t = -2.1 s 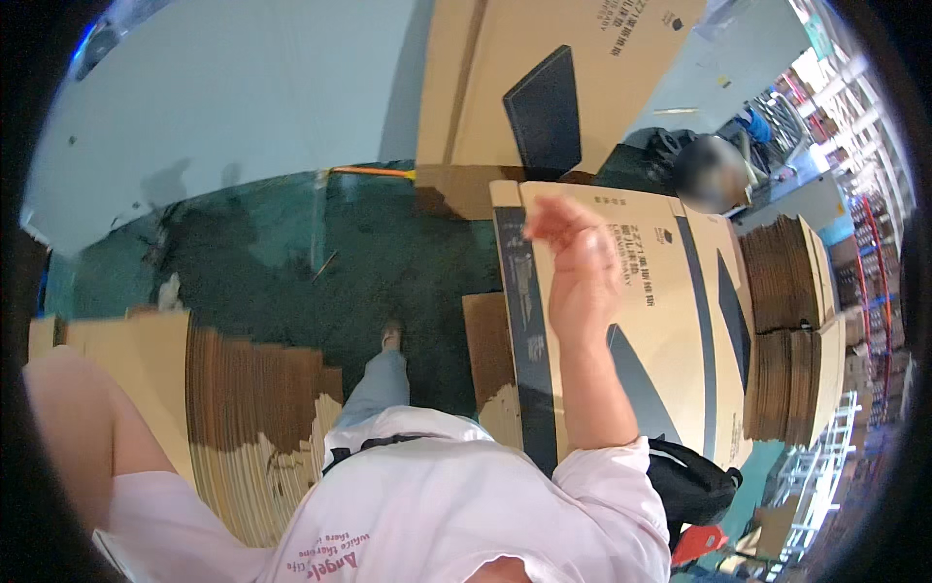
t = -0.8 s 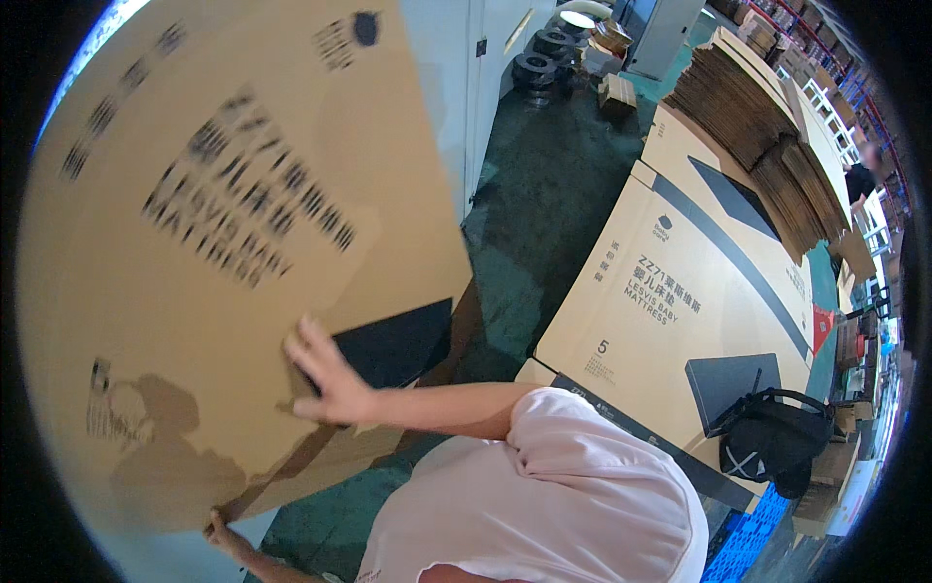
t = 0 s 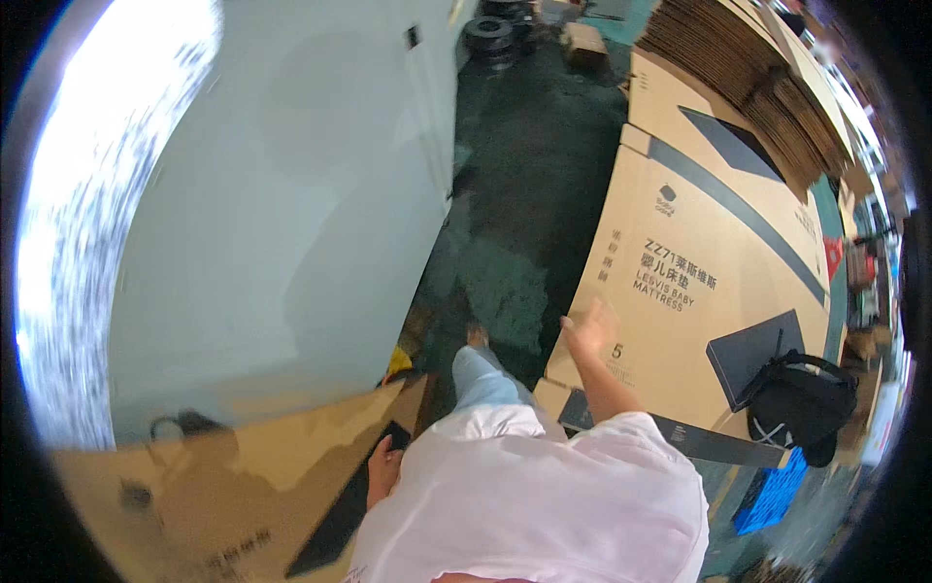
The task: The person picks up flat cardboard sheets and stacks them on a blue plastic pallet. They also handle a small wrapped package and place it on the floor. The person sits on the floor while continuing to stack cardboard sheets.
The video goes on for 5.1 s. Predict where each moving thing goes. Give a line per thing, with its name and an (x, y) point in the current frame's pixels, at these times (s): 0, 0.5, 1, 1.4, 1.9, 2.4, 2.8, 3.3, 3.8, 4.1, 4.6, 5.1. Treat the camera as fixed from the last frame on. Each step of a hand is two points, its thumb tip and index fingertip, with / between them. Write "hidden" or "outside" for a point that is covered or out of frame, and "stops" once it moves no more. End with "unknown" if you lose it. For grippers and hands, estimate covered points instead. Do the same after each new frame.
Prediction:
small strapped cardboard bundle: (584, 45) (584, 45) (584, 45) (584, 45) (584, 45) (584, 45) (584, 45) (584, 45) (584, 45) (582, 43) (595, 25) (580, 13)
left hand: (398, 455)/(388, 439) (418, 310)/(417, 295) (493, 161)/(494, 154) (524, 115)/(527, 111) (484, 92)/(482, 94) (524, 34)/(522, 35) (523, 23)/(519, 26) (540, 19)/(535, 23) (542, 17)/(538, 20) (552, 25)/(550, 26) (541, 24)/(542, 25) (513, 14)/(513, 17)
right hand: (565, 326)/(588, 306) (581, 334)/(611, 327) (586, 298)/(606, 315) (622, 221)/(638, 242) (619, 56)/(629, 55) (579, 29)/(583, 32) (587, 29)/(590, 33) (589, 28)/(592, 31) (586, 31)/(589, 36) (585, 34)/(593, 37) (590, 4)/(598, 9) outside

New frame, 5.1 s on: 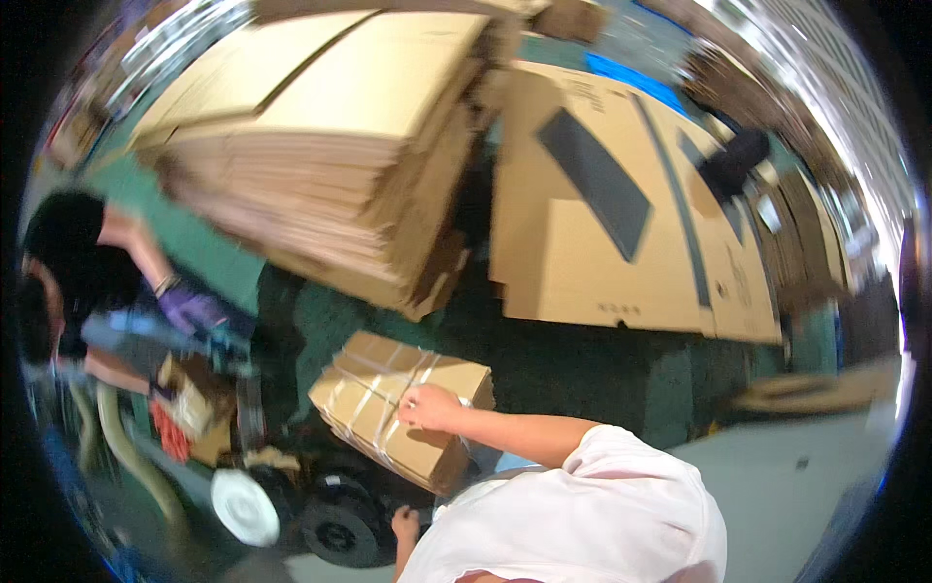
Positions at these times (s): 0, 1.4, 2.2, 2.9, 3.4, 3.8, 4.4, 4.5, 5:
small strapped cardboard bundle: (400, 408) (760, 414) (811, 354) (803, 299) (805, 268) (790, 239) (759, 189) (756, 179) (758, 147)
left hand: (415, 513)/(409, 508) (729, 350)/(733, 337) (726, 345)/(719, 327) (761, 340)/(753, 331) (782, 319)/(776, 315) (782, 239)/(776, 235) (757, 180)/(752, 181) (752, 172)/(747, 173) (727, 143)/(722, 144)
right hand: (402, 415)/(409, 413) (785, 424)/(782, 429) (828, 358)/(826, 360) (819, 300)/(818, 302) (819, 265)/(818, 266) (811, 228)/(810, 229) (777, 173)/(776, 176) (771, 164)/(770, 168) (764, 149)/(764, 152)

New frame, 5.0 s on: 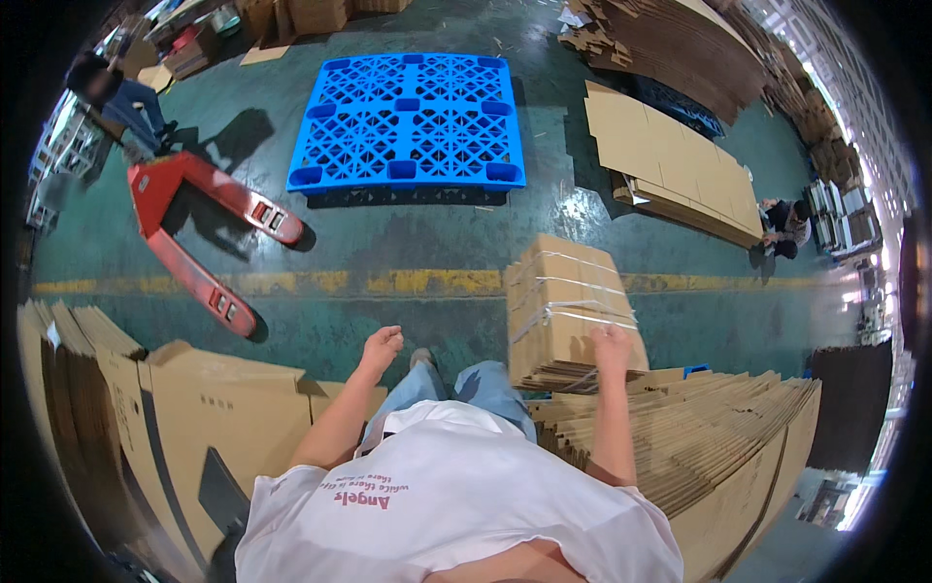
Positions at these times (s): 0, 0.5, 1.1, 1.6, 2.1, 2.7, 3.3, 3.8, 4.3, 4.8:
small strapped cardboard bundle: (571, 313) (603, 268) (610, 266) (510, 272) (483, 253) stops
blue plastic pallet: (408, 120) (408, 120) (408, 120) (408, 120) (425, 128) (442, 116) (458, 114) (411, 113) stops
flat brown cardboard sheet: (673, 157) (673, 157) (673, 157) (673, 157) (673, 157) (673, 157) (673, 157) (623, 146) (550, 117) (519, 129)
left hand: (400, 337)/(399, 329) (380, 277)/(377, 279) (448, 153)/(445, 155) (488, 167)/(483, 169) (458, 171)/(443, 174) (434, 185)/(432, 201) (432, 187)/(427, 205) (492, 164)/(480, 156) (449, 87)/(445, 86) (374, 87)/(365, 82)
right hand: (594, 327)/(596, 331) (626, 272)/(635, 278) (627, 292)/(627, 295) (571, 275)/(572, 280) (571, 248)/(574, 252) (509, 170)/(507, 172) (517, 166)/(517, 172) (559, 135)/(559, 135) (561, 132)/(566, 128) (542, 195)/(541, 197)

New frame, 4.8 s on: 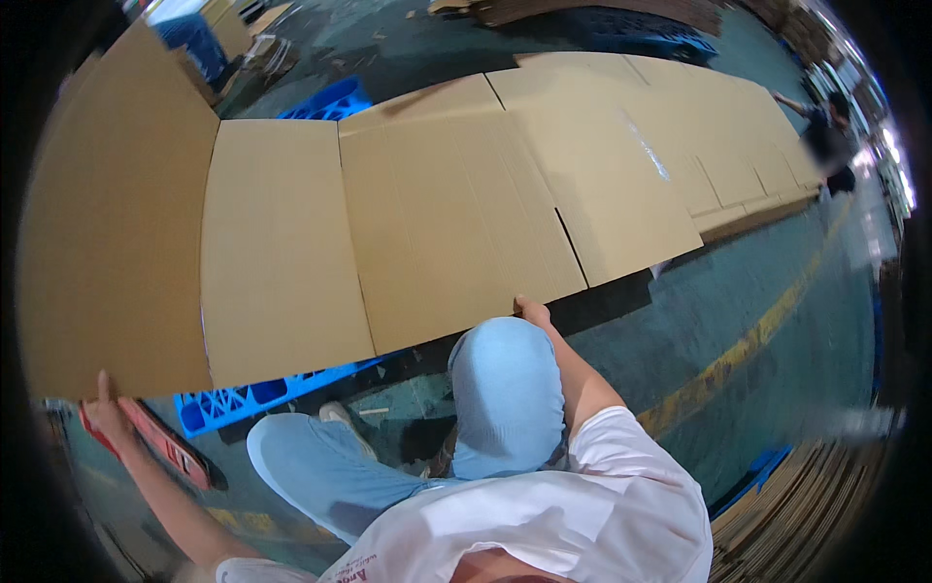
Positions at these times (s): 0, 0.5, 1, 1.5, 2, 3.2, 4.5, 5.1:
flat brown cardboard sheet: (393, 226) (393, 241) (398, 244) (341, 255) (354, 260) (359, 272) (361, 272) (355, 244)
flat brown cardboard sheet: (728, 138) (728, 138) (728, 138) (728, 138) (728, 138) (728, 138) (728, 138) (667, 153)
left hand: (105, 372)/(99, 365) (336, 378)/(341, 339) (367, 351)/(363, 328) (372, 348)/(364, 320) (373, 348)/(366, 314) (197, 297)/(200, 316) (376, 350)/(361, 316) (362, 360)/(358, 326)
right hand: (516, 299)/(517, 299) (481, 301)/(480, 306) (590, 225)/(599, 221) (404, 302)/(366, 287) (416, 334)/(389, 325) (468, 157)/(483, 166) (440, 171)/(457, 153) (619, 242)/(632, 229)

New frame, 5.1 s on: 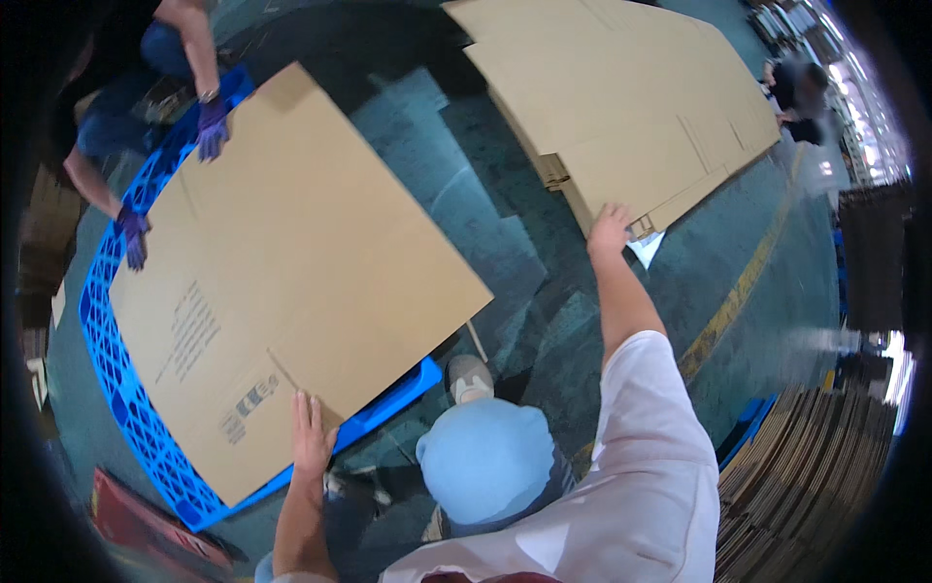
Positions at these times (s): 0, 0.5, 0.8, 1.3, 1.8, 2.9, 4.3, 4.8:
flat brown cardboard sheet: (626, 102) (660, 100) (772, 157) (583, 171) (342, 270) (239, 354) (237, 347) (238, 496)
left hand: (333, 433)/(315, 400) (338, 406)/(315, 369) (506, 300)/(492, 285) (455, 295)/(453, 276) (172, 423)/(174, 399) (325, 436)/(309, 404) stops
right hand: (596, 221)/(609, 204) (659, 234)/(657, 194) unknown

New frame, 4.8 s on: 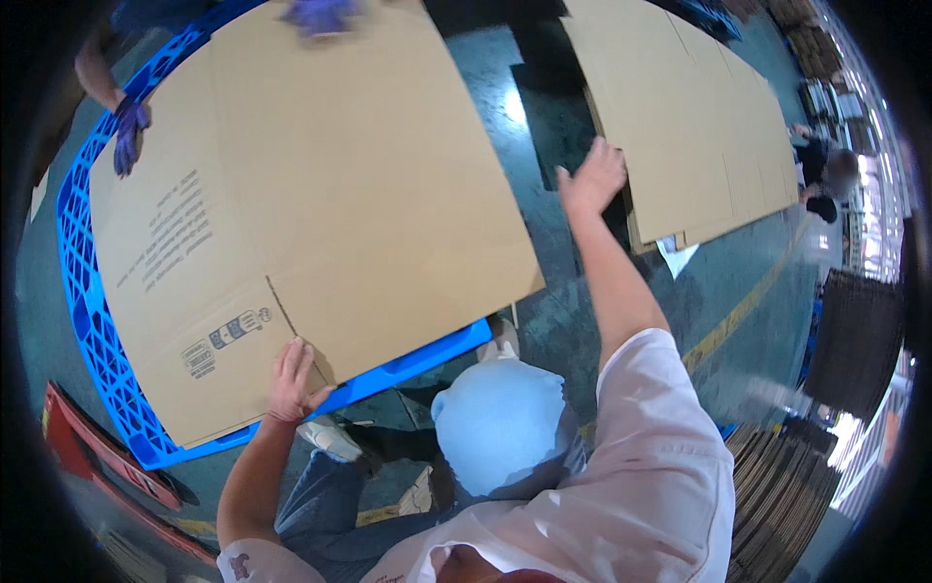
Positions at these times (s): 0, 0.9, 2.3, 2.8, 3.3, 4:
flat brown cardboard sheet: (692, 124) (684, 127) (370, 159) (386, 176) (299, 225) (293, 212)
left hand: (329, 388)/(310, 349) (572, 238)/(574, 237) (330, 368)/(321, 332) (325, 385)/(323, 374) (327, 388)/(309, 359) (330, 390)/(315, 352)

